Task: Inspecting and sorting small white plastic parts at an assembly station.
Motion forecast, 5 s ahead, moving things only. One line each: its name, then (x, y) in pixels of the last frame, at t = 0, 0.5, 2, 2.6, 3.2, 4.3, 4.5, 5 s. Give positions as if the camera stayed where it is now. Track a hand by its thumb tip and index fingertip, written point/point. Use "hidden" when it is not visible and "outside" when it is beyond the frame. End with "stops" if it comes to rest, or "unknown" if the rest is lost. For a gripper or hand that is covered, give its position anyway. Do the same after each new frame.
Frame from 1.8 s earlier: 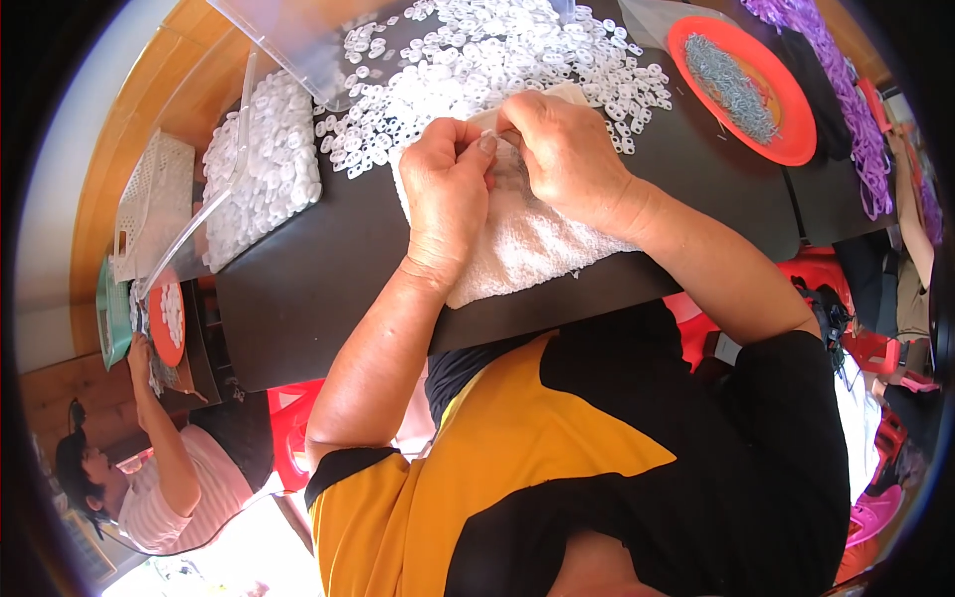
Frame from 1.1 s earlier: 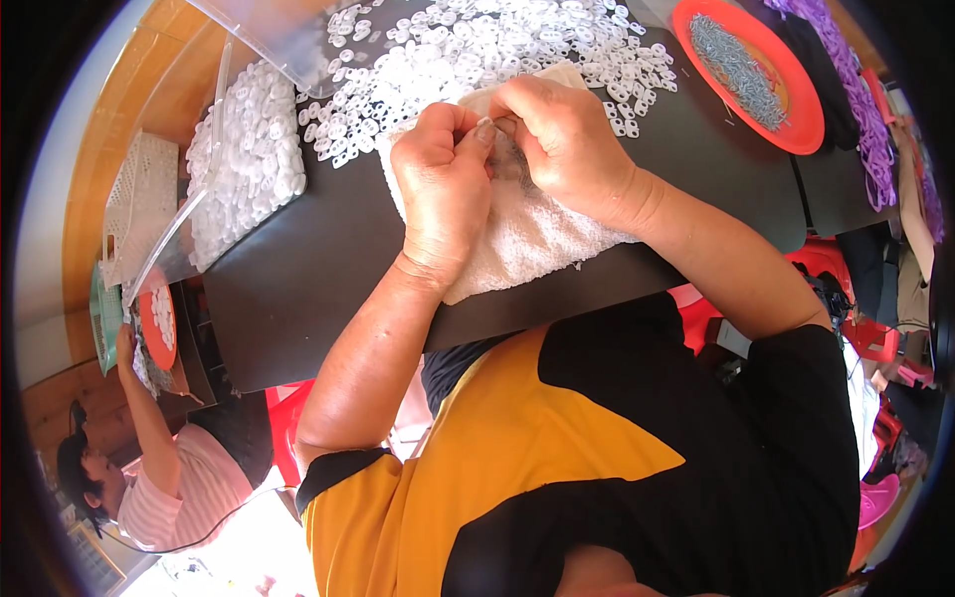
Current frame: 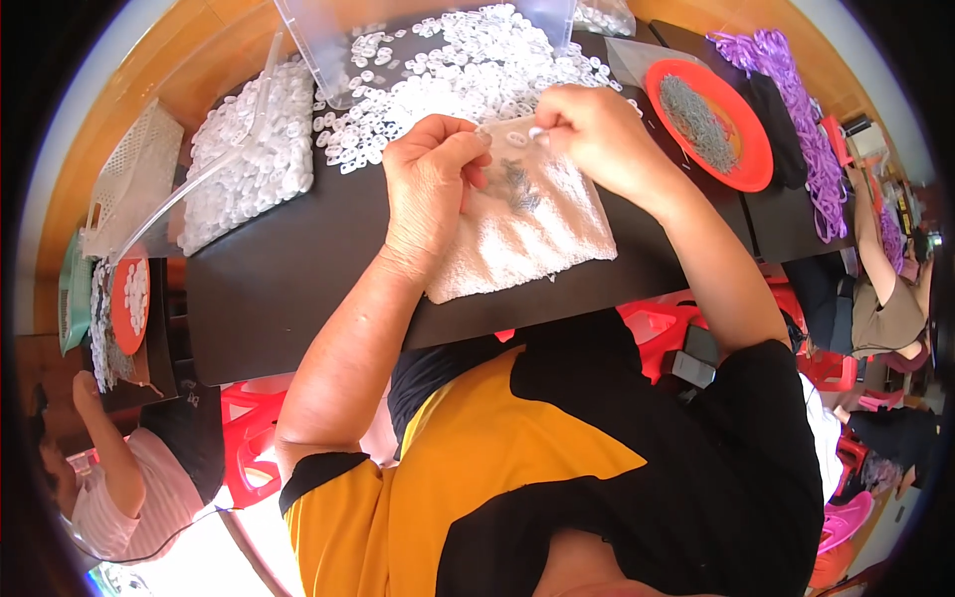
small white plastic part: (482, 133) (476, 127) (491, 138) (491, 143) (493, 155) hidden hidden hidden
small white plastic part: (537, 133) (492, 114) (494, 126) (492, 130) (495, 146) hidden hidden hidden
left hand: (479, 138)/(481, 140) (476, 132)/(475, 136) (510, 144)/(495, 115) (511, 154)/(494, 119) (522, 166)/(501, 136) (151, 102)/(135, 104) (281, 90)/(271, 86) (464, 179)/(463, 174)
right hand: (548, 130)/(551, 127) (506, 112)/(507, 115) (511, 113)/(510, 111) (509, 121)/(509, 148) (502, 137)/(510, 165) (527, 155)/(507, 154) (529, 147)/(520, 145) (531, 143)/(525, 141)

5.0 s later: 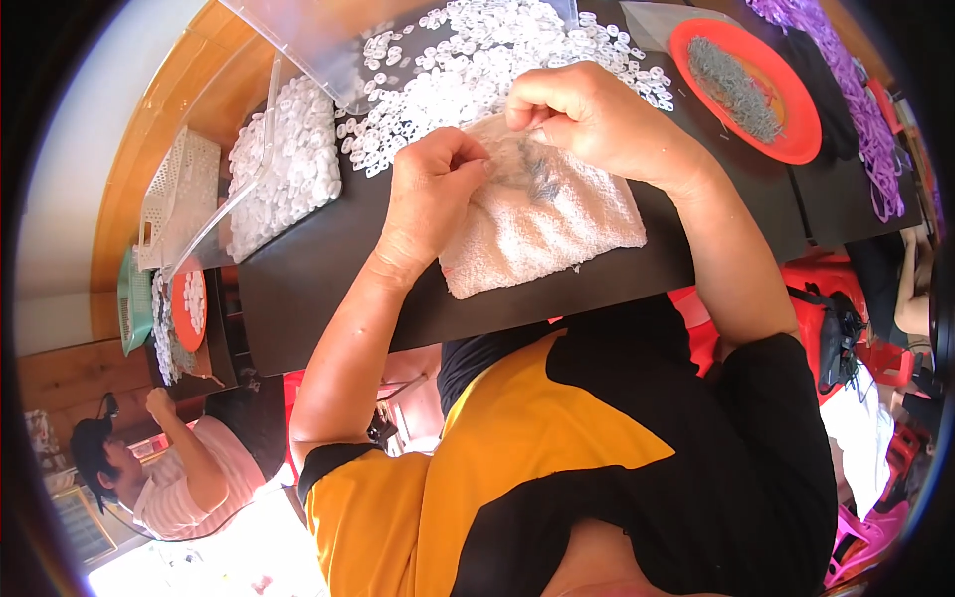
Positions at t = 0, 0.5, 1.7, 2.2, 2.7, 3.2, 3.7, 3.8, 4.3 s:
small white plastic part: hidden hidden (440, 148) (480, 113) (505, 93) (492, 101) (493, 107) stops
tiny metal spring: hidden (505, 150) (486, 121) (488, 100) (503, 82) (493, 91) (494, 94) (487, 97) (493, 103)
left hand: (483, 171)/(482, 166) (494, 156)/(499, 157) (439, 147)/(426, 142) (470, 114)/(474, 114) (490, 97)/(495, 86) (489, 105)/(490, 106) (492, 108)/(498, 114) (484, 107)/(492, 111) (481, 110)/(487, 110)
right hand: (541, 129)/(534, 128) (525, 143)/(490, 126) (499, 121)/(503, 125) (508, 96)/(506, 92) (514, 78)/(515, 76) (505, 93)/(506, 90) (508, 97)/(507, 93) (504, 100)/(504, 96) (508, 105)/(506, 102)

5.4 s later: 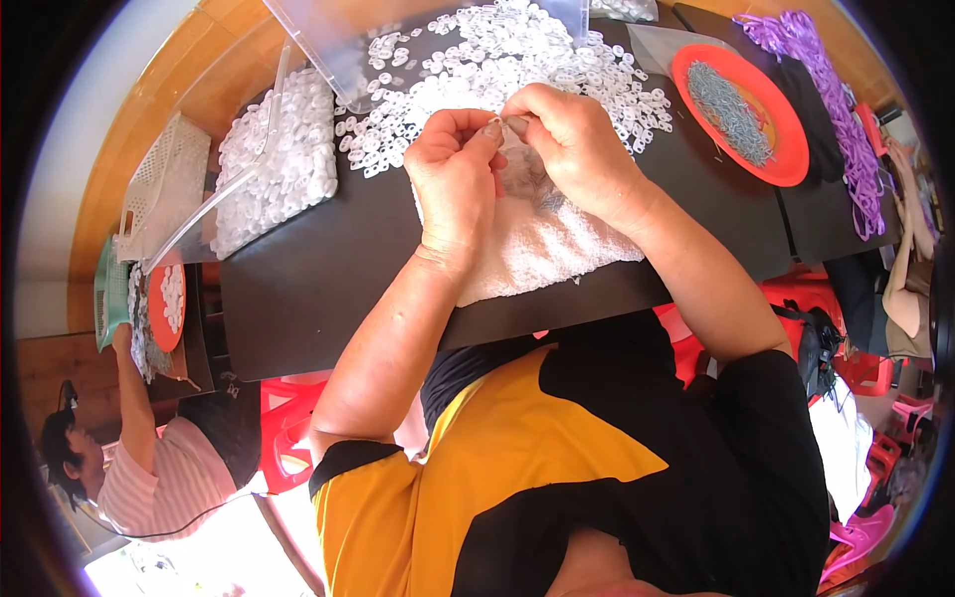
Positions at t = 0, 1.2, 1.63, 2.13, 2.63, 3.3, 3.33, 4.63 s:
small white plastic part: (497, 121) (500, 138) (504, 132) (509, 123) (506, 120) (517, 116) (518, 115) (526, 130)
small white plastic part: hidden hidden (541, 114) (532, 108) (518, 108) (520, 103) (521, 102) (526, 121)
left hand: (495, 124)/(495, 124) (503, 135)/(500, 138) (489, 131)/(493, 132) (503, 130)/(503, 128) (500, 128)/(500, 124) (513, 122)/(505, 112) (516, 123)/(507, 110) (553, 153)/(517, 115)
right hand: (527, 127)/(517, 122) (521, 134)/(517, 131) (550, 114)/(545, 110) (539, 104)/(539, 103) (532, 106)/(529, 105) (532, 101)/(523, 98) (535, 98)/(526, 95) (595, 81)/(574, 71)

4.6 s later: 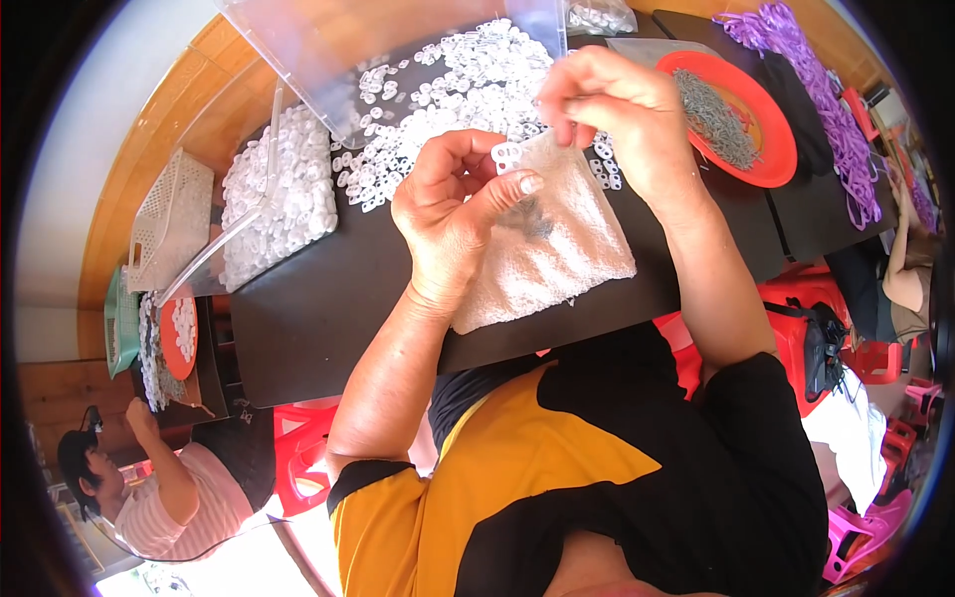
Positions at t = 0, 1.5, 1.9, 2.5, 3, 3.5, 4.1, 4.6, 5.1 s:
small white plastic part: (507, 161) (499, 183) (505, 181) (490, 174) (402, 151) hidden hidden hidden hidden
small white plastic part: (507, 152) (499, 177) (504, 173) (489, 170) (402, 146) hidden hidden hidden hidden
small white plastic part: hidden hidden hidden hidden hidden (504, 143) (494, 143) (479, 179) (477, 171)
left hand: (535, 181)/(498, 147) (535, 195)/(496, 171) (535, 195)/(501, 163) (522, 179)/(496, 159) (422, 141)/(396, 143) (204, 177)/(185, 174) (478, 156)/(486, 154) (467, 164)/(475, 166) (465, 170)/(472, 164)
right hand: (570, 107)/(548, 99) (506, 162)/(517, 190) (512, 153)/(520, 181) (502, 157)/(508, 183) (530, 142)/(532, 133) (514, 143)/(507, 138) (494, 135)/(489, 137) (492, 178)/(502, 172) (525, 166)/(520, 165)

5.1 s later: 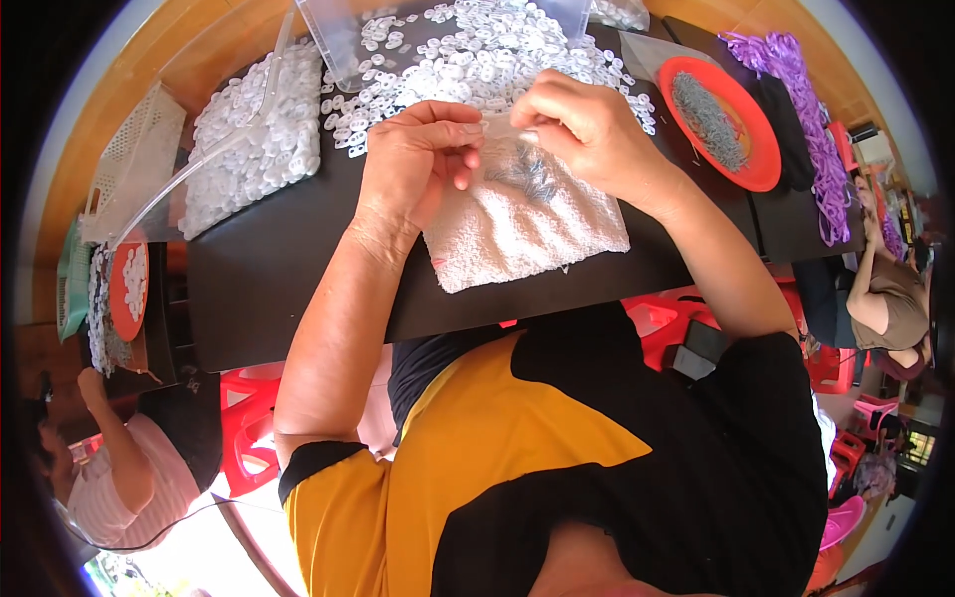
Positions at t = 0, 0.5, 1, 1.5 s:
small white plastic part: (485, 127) (485, 134) (484, 130) (515, 136)
left hand: (473, 123)/(480, 119) (486, 137)/(491, 129) (487, 139)/(489, 127) (503, 143)/(509, 142)
right hand: (537, 129)/(534, 126) (557, 143)/(556, 135) (563, 136)/(548, 125) (542, 139)/(527, 122)

